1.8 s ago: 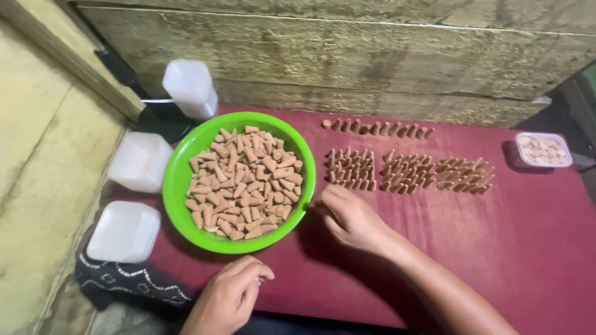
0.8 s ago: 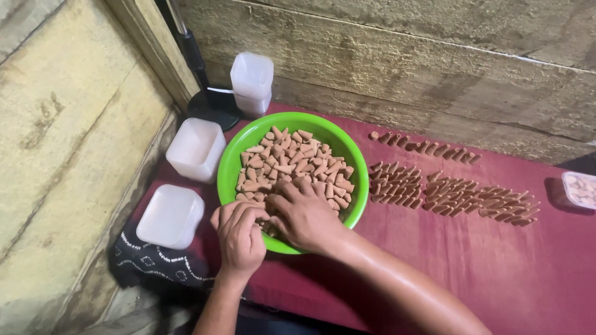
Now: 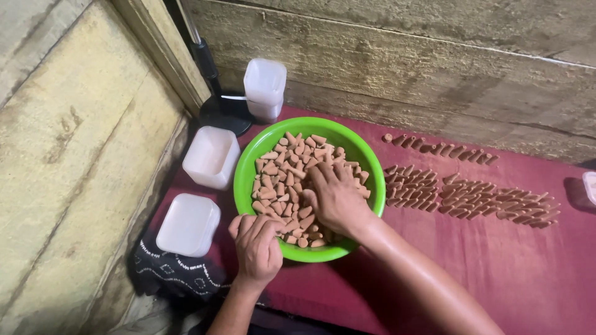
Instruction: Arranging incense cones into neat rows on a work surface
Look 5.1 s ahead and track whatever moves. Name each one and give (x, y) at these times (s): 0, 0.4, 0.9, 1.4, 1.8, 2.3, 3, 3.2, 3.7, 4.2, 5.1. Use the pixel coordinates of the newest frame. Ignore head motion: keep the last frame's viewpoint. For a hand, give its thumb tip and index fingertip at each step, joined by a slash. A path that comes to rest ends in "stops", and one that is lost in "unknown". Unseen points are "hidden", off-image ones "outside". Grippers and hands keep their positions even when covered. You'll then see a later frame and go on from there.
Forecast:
left hand: (269, 232)/(284, 232) (268, 233)/(283, 233) (267, 234)/(282, 233) (269, 233)/(283, 231) (264, 209)/(276, 216) (299, 138)/(295, 132) (348, 230)/(332, 192) (320, 237)/(328, 205) (315, 191)/(324, 184) (305, 180)/(280, 155) (319, 176)/(321, 145)
right hand: (304, 191)/(310, 170) (348, 168)/(335, 160) (346, 161)/(348, 164) (341, 162)/(337, 162) (343, 166)/(345, 153) (341, 170)/(340, 161) (340, 166)/(342, 161) (339, 166)/(342, 160) (338, 164)/(340, 158) (337, 165)/(341, 159) (341, 161)/(342, 155)

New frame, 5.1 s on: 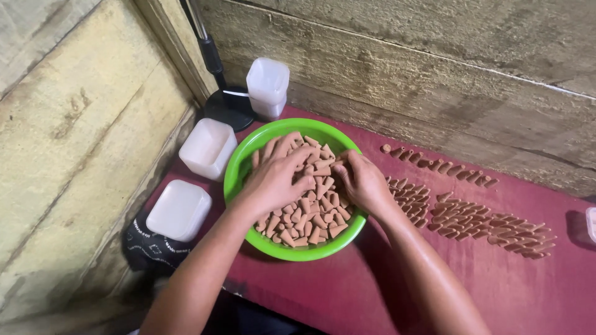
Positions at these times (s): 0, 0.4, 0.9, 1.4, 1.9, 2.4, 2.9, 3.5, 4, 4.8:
small bunch of brown incense cones: (340, 162) (339, 162) (339, 162) (342, 160) (354, 157) stops
left hand: (309, 182)/(315, 152) (302, 238)/(338, 215) (293, 217)/(304, 203) (299, 176)/(307, 161) (306, 200)/(314, 185) (278, 211)/(279, 213) (291, 193)/(296, 190) (321, 198)/(308, 178) (336, 229)/(339, 202) (255, 195)/(255, 187)
right hand: (334, 168)/(337, 163) (335, 168)/(337, 162) (335, 171)/(337, 164) (339, 168)/(341, 161) (347, 163)/(353, 160) stops

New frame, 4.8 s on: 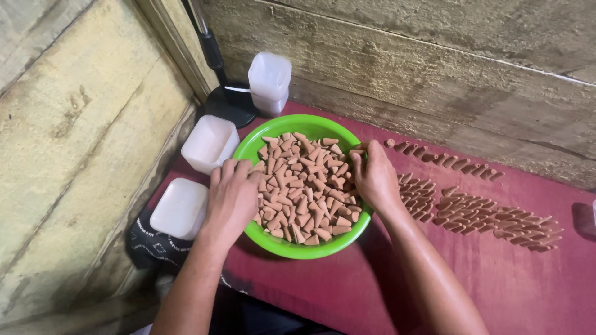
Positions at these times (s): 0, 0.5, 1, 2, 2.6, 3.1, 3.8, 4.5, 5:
left hand: (256, 191)/(256, 183) (265, 179)/(267, 169) (276, 167)/(278, 138) (265, 169)/(269, 161) (264, 222)/(262, 227) (281, 198)/(280, 195) (282, 200)/(285, 198) (298, 166)/(305, 157) (311, 233)/(312, 219)

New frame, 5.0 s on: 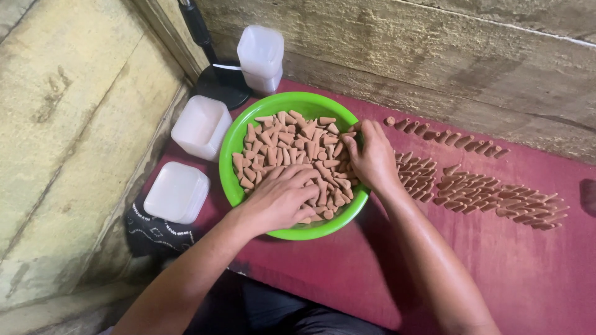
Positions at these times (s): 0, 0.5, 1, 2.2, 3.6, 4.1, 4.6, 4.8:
small bunch of brown incense cones: (349, 134) (351, 133) (355, 131) (371, 127) stops
left hand: (312, 214)/(312, 200) (319, 214)/(326, 202) (298, 153)/(302, 138) (277, 167)/(275, 180) (305, 193)/(313, 187) (311, 153)/(320, 142) (307, 137)/(304, 121) (310, 156)/(307, 124)
right hand: (345, 138)/(350, 132) (345, 139)/(350, 131) (349, 136)/(353, 131) (367, 129)/(369, 123) stops

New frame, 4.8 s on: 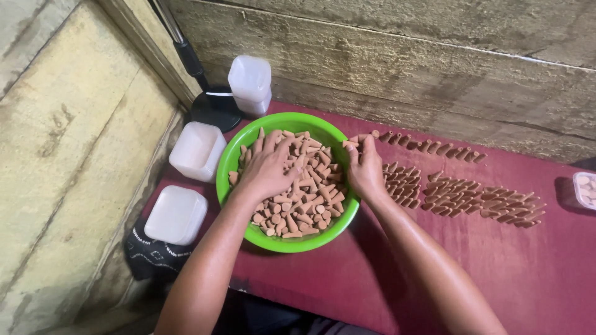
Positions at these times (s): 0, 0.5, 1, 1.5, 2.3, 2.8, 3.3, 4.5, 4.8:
small bunch of brown incense cones: (352, 142) (355, 143) (355, 144) (353, 144) (348, 146) (307, 181) hidden hidden hidden
brown incense cone: hidden hidden hidden hidden hidden (290, 193) (242, 188) stops
left hand: (298, 173)/(293, 143) (326, 207)/(332, 190) (312, 213)/(315, 199) (286, 184)/(288, 176) (325, 201)/(328, 187) (293, 197)/(294, 184) (246, 196)/(239, 184) stops
right hand: (349, 146)/(350, 141) (352, 146)/(354, 140) (353, 147)/(354, 141) (349, 148)/(351, 143) (345, 149)/(348, 144) (299, 193)/(299, 186) (289, 191)/(283, 166) (276, 145)/(274, 141) (274, 146)/(271, 144)

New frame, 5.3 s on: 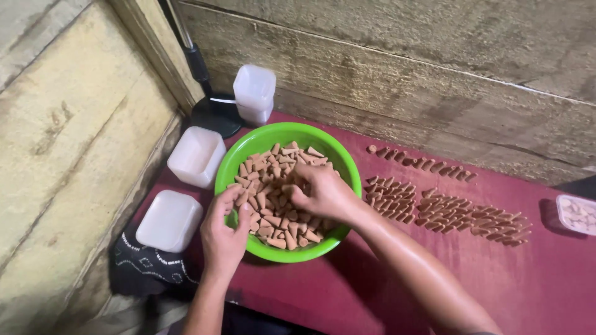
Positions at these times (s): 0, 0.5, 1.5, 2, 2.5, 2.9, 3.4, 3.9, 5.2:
small bunch of brown incense cones: hidden (420, 251) (484, 251) (475, 234) (471, 232) (471, 233) (465, 232) stops
brown incense cone: (241, 197) (340, 239) (461, 236) (468, 232) (462, 231) (458, 230) (453, 229) stops
left hand: (245, 205)/(239, 189) (345, 243)/(348, 233) (464, 243)/(466, 237) (465, 235)/(462, 233) (458, 235)/(461, 228) (458, 237)/(460, 227) (440, 245)/(423, 244) (331, 283)/(322, 290) (249, 230)/(267, 212)
right hand: (288, 193)/(296, 191) (423, 248)/(431, 260) (481, 252)/(486, 245) (469, 240)/(474, 232) (467, 238)/(471, 232) (466, 240)/(473, 232) (474, 242)/(476, 253) (387, 231)/(398, 243) (300, 228)/(287, 219)

